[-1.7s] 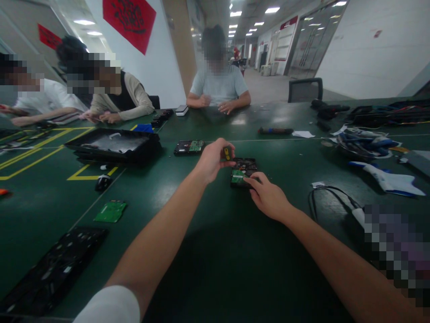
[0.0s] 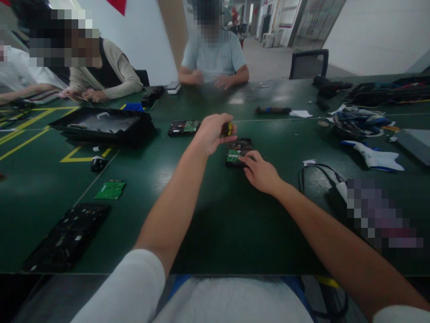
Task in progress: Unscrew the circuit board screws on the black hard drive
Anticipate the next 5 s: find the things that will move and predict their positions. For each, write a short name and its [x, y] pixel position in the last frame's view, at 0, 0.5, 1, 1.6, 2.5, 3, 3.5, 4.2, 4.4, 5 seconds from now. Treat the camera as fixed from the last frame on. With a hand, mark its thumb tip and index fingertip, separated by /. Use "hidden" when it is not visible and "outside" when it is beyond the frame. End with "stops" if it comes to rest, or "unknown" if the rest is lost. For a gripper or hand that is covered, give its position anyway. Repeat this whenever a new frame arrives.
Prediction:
black and yellow screwdriver: [228, 129] [231, 134] [230, 133] [229, 133] [228, 132] [232, 137] [231, 134] [231, 135] [229, 133] [227, 132]
left hand: [236, 117]/[232, 121] [240, 119]/[234, 125] [238, 119]/[234, 125] [236, 119]/[234, 125] [233, 119]/[235, 125] [240, 124]/[239, 129] [237, 122]/[235, 126] [238, 121]/[239, 129] [235, 120]/[234, 126] [231, 120]/[231, 124]

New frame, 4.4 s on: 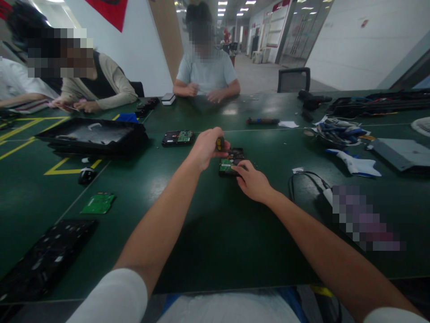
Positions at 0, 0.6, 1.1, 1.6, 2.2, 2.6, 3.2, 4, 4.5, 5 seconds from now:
left hand: [225, 131]/[224, 137] [221, 131]/[222, 135] [219, 130]/[222, 134] [218, 127]/[223, 135] [222, 124]/[220, 137] [225, 118]/[226, 136] [231, 124]/[227, 140] [225, 120]/[229, 134] [226, 123]/[220, 135] [223, 125]/[222, 132]

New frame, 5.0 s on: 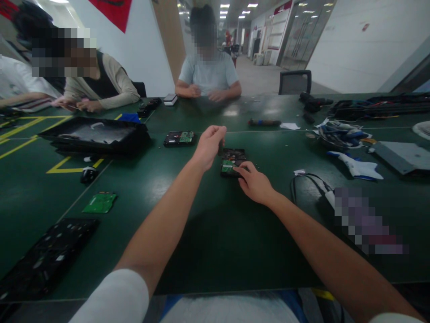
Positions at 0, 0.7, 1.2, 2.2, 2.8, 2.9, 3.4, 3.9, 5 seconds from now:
left hand: [226, 127]/[225, 133] [231, 121]/[231, 136] [231, 123]/[227, 132] [230, 123]/[223, 138] [219, 117]/[221, 133] [225, 120]/[224, 134] [227, 127]/[221, 138] [227, 128]/[229, 130] [230, 135]/[229, 131]

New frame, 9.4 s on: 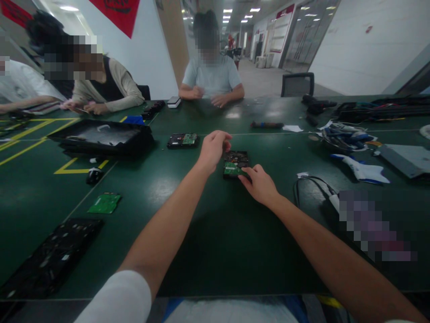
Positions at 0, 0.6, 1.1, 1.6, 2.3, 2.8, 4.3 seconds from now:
left hand: [226, 134]/[230, 138] [233, 137]/[232, 141] [228, 133]/[225, 137] [230, 134]/[228, 138] [234, 136]/[234, 143] stops

